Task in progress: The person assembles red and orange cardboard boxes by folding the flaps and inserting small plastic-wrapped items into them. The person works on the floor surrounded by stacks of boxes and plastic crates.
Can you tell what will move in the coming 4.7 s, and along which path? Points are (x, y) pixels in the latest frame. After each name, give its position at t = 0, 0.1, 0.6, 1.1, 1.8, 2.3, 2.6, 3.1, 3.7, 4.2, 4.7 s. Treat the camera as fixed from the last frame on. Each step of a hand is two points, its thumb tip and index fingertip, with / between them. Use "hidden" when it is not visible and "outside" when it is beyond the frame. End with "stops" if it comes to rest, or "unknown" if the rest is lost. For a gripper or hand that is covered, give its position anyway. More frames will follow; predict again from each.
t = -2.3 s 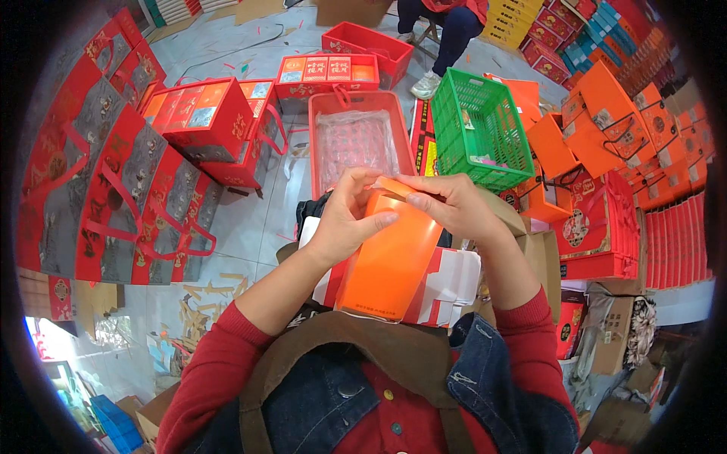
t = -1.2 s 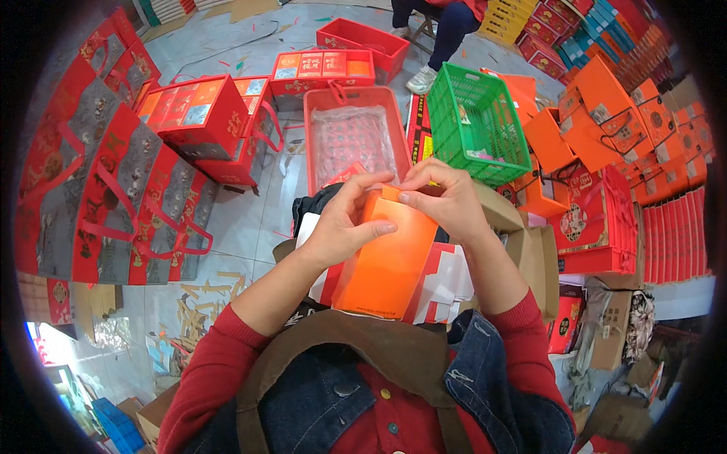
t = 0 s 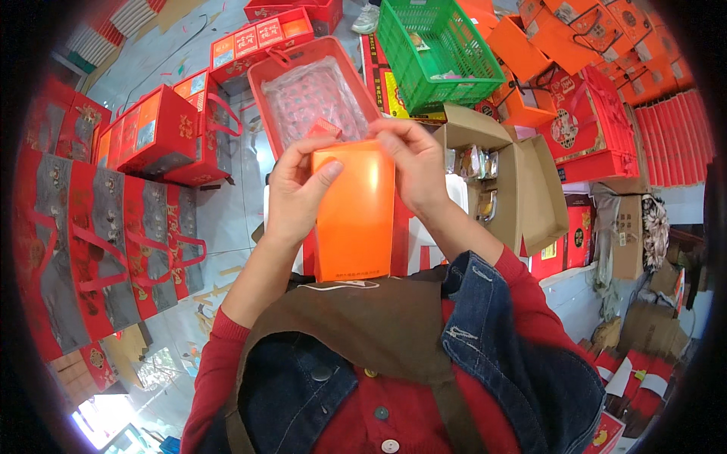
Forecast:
orange cardboard box: (354, 211) (350, 209) (345, 215) (338, 214) (341, 205) (343, 197) (336, 183) (326, 213) (327, 212) (329, 213) (323, 214)
mooncake in pale pink wrapper: (470, 161) (470, 161) (470, 161) (470, 161) (471, 162) (472, 156) (474, 161) (413, 188) (418, 194) (426, 198) (392, 188)
left hand: (339, 168)/(331, 144) (331, 164)/(324, 141) (341, 171)/(326, 134) (324, 158)/(322, 148) (305, 196)/(298, 190) (298, 203)/(290, 189) (289, 206)/(277, 186) (281, 236)/(262, 198) (282, 236)/(262, 196) (284, 236)/(265, 196) (280, 239)/(262, 203)
right hand: (380, 138)/(376, 133) (388, 138)/(384, 130) (372, 149)/(373, 148) (360, 163)/(355, 145) (464, 167)/(472, 167) (467, 160)/(473, 156) (480, 170)/(492, 149) (433, 226)/(430, 189) (452, 196)/(429, 163) (460, 204)/(416, 173) (407, 193)/(398, 162)

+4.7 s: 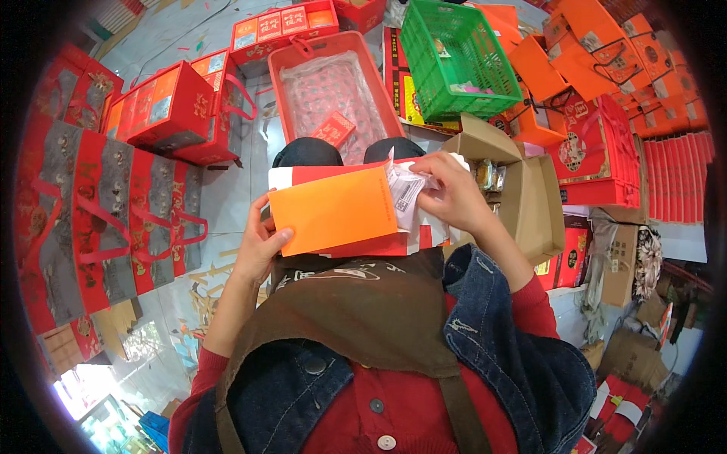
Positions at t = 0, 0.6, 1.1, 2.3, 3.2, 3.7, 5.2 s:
orange cardboard box: (334, 210) (325, 200) (350, 212) (343, 222) (344, 225) (346, 222) (380, 92)
stack of flat red box blanks: (373, 242) (373, 242) (373, 242) (373, 242) (373, 242) (373, 242) (377, 196)
left hand: (291, 229)/(275, 192) (284, 231)/(266, 195) (344, 197)/(323, 144) (343, 179)/(337, 145) (351, 188)/(346, 154) (342, 188)/(342, 161) (337, 177)/(316, 139)
right hand: (418, 200)/(413, 169) (427, 161)/(424, 147) (370, 204)/(399, 149) (370, 171)/(359, 151) (376, 168)/(359, 153) (405, 163)/(395, 157) (396, 146)/(392, 116)

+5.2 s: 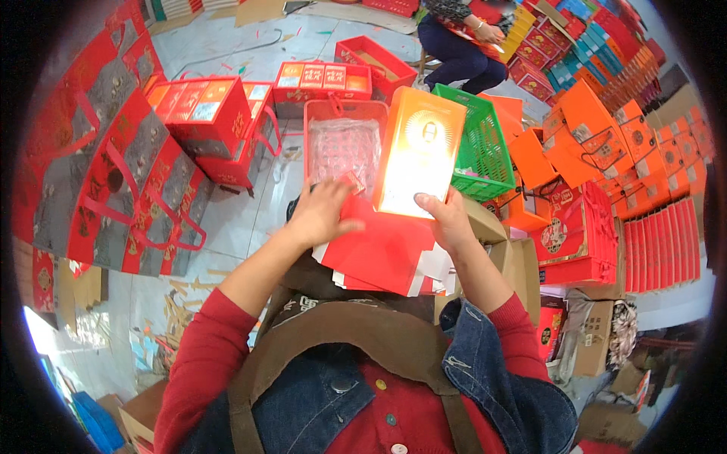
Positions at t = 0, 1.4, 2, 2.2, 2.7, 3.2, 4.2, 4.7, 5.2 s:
orange cardboard box: (418, 153) (372, 72) (361, 79) (358, 79) (358, 74) (358, 74) hidden hidden hidden
stack of flat red box blanks: (381, 247) (346, 174) (342, 175) (342, 181) (355, 165) (387, 214) (396, 244) stops
red cardboard box: hidden hidden hidden hidden hidden hidden (379, 260) (378, 256) (394, 190)
left hand: (356, 219)/(346, 183) (337, 201)/(333, 198) (338, 198)/(332, 202) (338, 205)/(332, 208) (348, 199)/(342, 197) (367, 220)/(375, 197) (351, 290)/(372, 231) (354, 291)/(374, 233) (367, 244)/(372, 168)
right hand: (417, 198)/(416, 177) (376, 81)/(379, 80) (370, 84)/(377, 81) (362, 82)/(371, 76) (378, 100)/(373, 108) (484, 221)/(491, 204) (407, 277)/(417, 263) (399, 271)/(403, 262) (450, 208)/(474, 181)

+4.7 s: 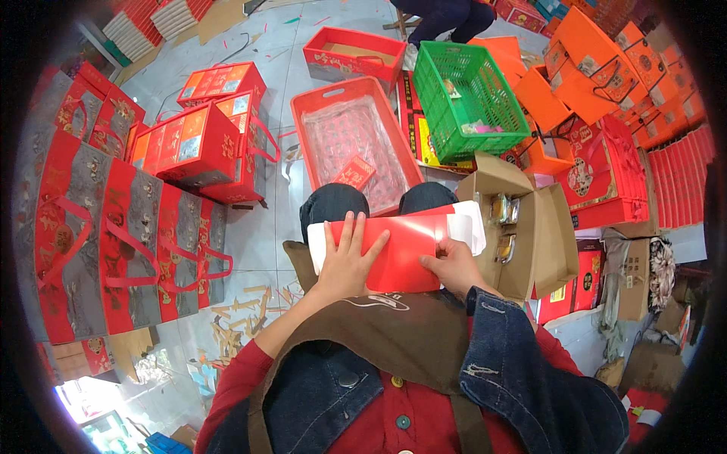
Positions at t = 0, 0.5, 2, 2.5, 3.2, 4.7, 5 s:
red cardboard box: (398, 251) (394, 190) (406, 236) stops
left hand: (381, 291)/(388, 230) (380, 251)/(363, 175) (388, 189)/(382, 164) (399, 201)/(395, 164) (399, 206)/(400, 184) (388, 208)/(381, 166) (392, 208)/(382, 162)
right hand: (423, 261)/(425, 249) (458, 203)/(481, 164) (425, 164)/(409, 160) (414, 189)/(407, 170) (416, 196)/(405, 180) (427, 189)/(419, 178) (419, 187)/(409, 174)

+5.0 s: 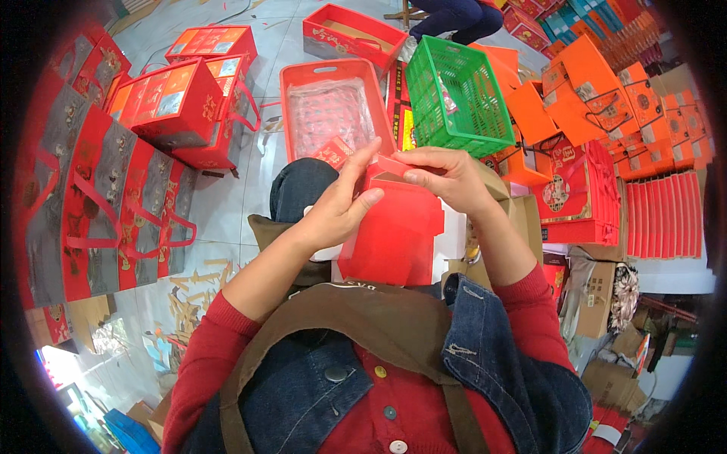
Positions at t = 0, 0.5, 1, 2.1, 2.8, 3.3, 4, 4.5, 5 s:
red cardboard box: (386, 227) (386, 228) (384, 228) (314, 203) (301, 215) (326, 185) (320, 216) (326, 166) (368, 247)
mooncake in clear wrapper: hidden hidden hidden (466, 199) (432, 205) (494, 201) (377, 241) hidden hidden
left hand: (378, 191)/(373, 143) (381, 192)/(386, 164) (368, 185)/(374, 169) (278, 144)/(282, 141) (269, 156)/(274, 152) (271, 152)/(277, 150) (261, 207)/(264, 199) (300, 238)/(284, 200) (337, 234)/(333, 190)
right hand: (408, 174)/(400, 159) (401, 180)/(398, 175) (428, 185)/(424, 176) (487, 186)/(484, 186) (430, 207)/(432, 210) (494, 214)/(500, 189) (383, 257)/(377, 234) (358, 235)/(402, 166) (382, 236)/(402, 181)

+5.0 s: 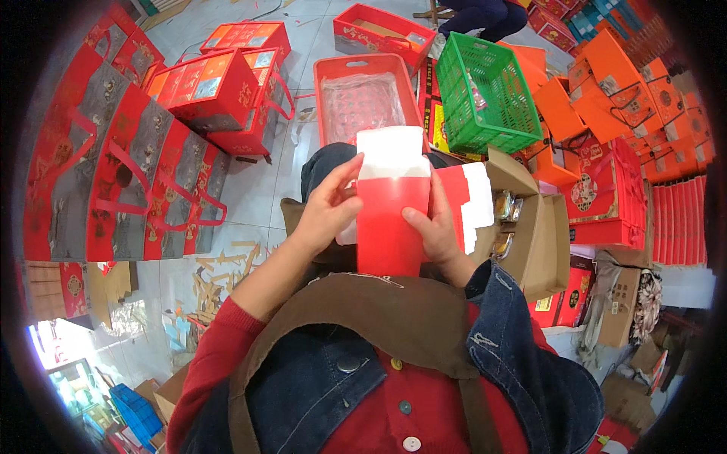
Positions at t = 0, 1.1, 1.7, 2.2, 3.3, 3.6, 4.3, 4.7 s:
red cardboard box: (392, 219) (392, 210) (397, 213) (400, 216) (398, 217) (400, 221) (396, 227) (384, 197)
left hand: (362, 204)/(361, 163) (370, 179)/(379, 157) (373, 177)/(383, 165) (385, 184)/(378, 154) (378, 189)/(385, 177) (378, 190)/(384, 179) (379, 192)/(382, 185) (352, 133)/(360, 138)
right hand: (406, 207)/(427, 157) (423, 198)/(412, 161) (431, 172)/(425, 142) (412, 173)/(402, 162) (430, 169)/(422, 164) (433, 179)/(429, 176) (423, 194)/(419, 192) (413, 187)/(394, 148)

